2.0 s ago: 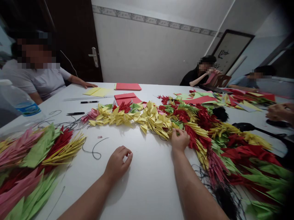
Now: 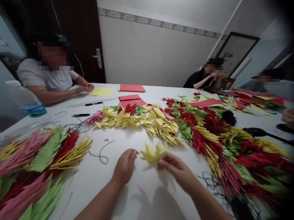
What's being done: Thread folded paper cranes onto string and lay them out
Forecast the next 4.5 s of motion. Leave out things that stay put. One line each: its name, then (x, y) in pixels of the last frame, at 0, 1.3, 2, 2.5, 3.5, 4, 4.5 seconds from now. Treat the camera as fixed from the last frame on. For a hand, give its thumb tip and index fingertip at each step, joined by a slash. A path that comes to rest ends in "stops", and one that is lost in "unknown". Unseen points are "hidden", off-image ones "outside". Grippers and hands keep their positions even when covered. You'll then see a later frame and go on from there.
short string of yellow paper cranes: (153, 155) (147, 159) (150, 165) (157, 162) (144, 162) (135, 158) (139, 167)
left hand: (135, 152)/(139, 156) (156, 184)/(148, 177) (150, 175)/(148, 181) (155, 163)/(156, 160) (114, 158)/(110, 164) (104, 160)/(96, 166) unknown
right hand: (159, 160)/(160, 166) (160, 143)/(161, 146) (162, 142)/(162, 142) (188, 137)/(189, 136) (189, 137)/(190, 135) (176, 139)/(177, 139) (185, 140)/(186, 140)

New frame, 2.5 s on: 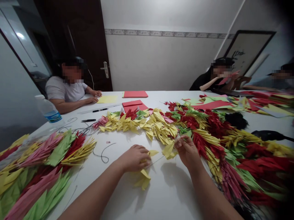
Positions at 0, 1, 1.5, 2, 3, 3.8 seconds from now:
short string of yellow paper cranes: (152, 163) (139, 162) (132, 158) (136, 167) (133, 173) (133, 172)
left hand: (149, 163)/(151, 161) (113, 157)/(109, 163) (105, 159)/(98, 164) unknown
right hand: (180, 139)/(183, 138) (183, 139)/(185, 138) (172, 141)/(174, 141) (180, 142)/(182, 142) (153, 137)/(153, 136) (170, 132)/(168, 132)

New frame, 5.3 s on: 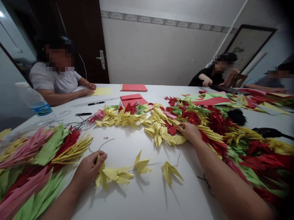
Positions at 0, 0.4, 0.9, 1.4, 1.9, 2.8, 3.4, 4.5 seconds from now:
left hand: (107, 155)/(106, 160) (106, 154)/(106, 159) (104, 150)/(105, 156) (104, 150)/(105, 156) (104, 150)/(105, 156) (104, 166)/(106, 161) (100, 154)/(99, 155) (99, 154)/(92, 171)
right hand: (177, 127)/(177, 127) (172, 119)/(174, 117) (164, 114)/(166, 115) (162, 119)/(162, 115) (174, 136)/(167, 131) (178, 165)/(171, 155) (171, 157)/(172, 160) (176, 154)/(179, 161)

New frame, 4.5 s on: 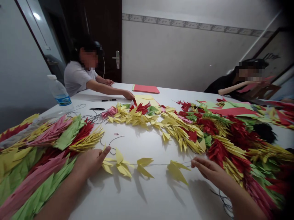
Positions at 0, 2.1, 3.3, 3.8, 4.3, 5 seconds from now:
single yellow paper crane: hidden hidden (161, 103) (168, 161) (161, 168) (197, 151)
left hand: (110, 147)/(101, 162) (109, 140)/(114, 146) (109, 140)/(113, 147) (110, 141)/(112, 147) (117, 158)/(117, 148) (110, 147)/(103, 156)
right hand: (189, 161)/(191, 169) (159, 109)/(162, 105) (163, 104)/(162, 106) (187, 144)/(182, 141) (165, 174)/(161, 167) (203, 154)/(202, 153)

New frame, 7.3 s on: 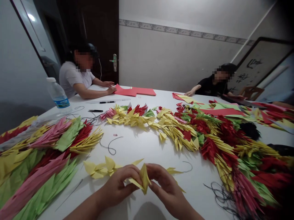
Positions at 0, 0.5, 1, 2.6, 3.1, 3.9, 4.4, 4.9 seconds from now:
single yellow paper crane: (144, 178) (140, 172) (143, 182) hidden (137, 167) (130, 152) (151, 148) (149, 149)
long thin needle: (70, 194) (70, 194) (70, 194) (70, 194) (119, 171) (174, 145) (156, 162) (155, 161)
left hand: (141, 186)/(143, 189) (137, 178)/(136, 181) (140, 186)/(141, 188) (133, 173)/(134, 175) (138, 173)/(139, 170) (136, 154)/(135, 151) (151, 149)/(148, 150) (147, 147)/(146, 148)
right hand: (149, 183)/(144, 168) (153, 178)/(152, 171) (149, 182)/(146, 161) (119, 196)/(111, 195) unknown

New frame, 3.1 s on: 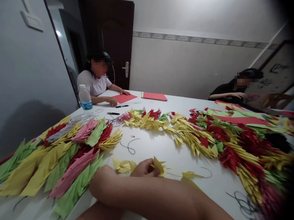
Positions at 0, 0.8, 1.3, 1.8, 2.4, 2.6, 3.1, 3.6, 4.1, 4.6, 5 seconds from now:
single yellow paper crane: (159, 167) (154, 151) (170, 151) (168, 151) stops
long thin needle: (144, 168) (194, 149) (176, 164) (174, 164) (174, 164) (174, 164) (174, 161) stops
left hand: (162, 172)/(161, 169) (161, 153)/(157, 151) (171, 151)/(168, 152) (167, 149)/(165, 151) (167, 150)/(164, 151) (167, 150)/(165, 151) (169, 152)/(167, 152) (170, 152)/(166, 151) (169, 151)/(164, 151) (169, 151)/(164, 150) (172, 152)/(167, 152)

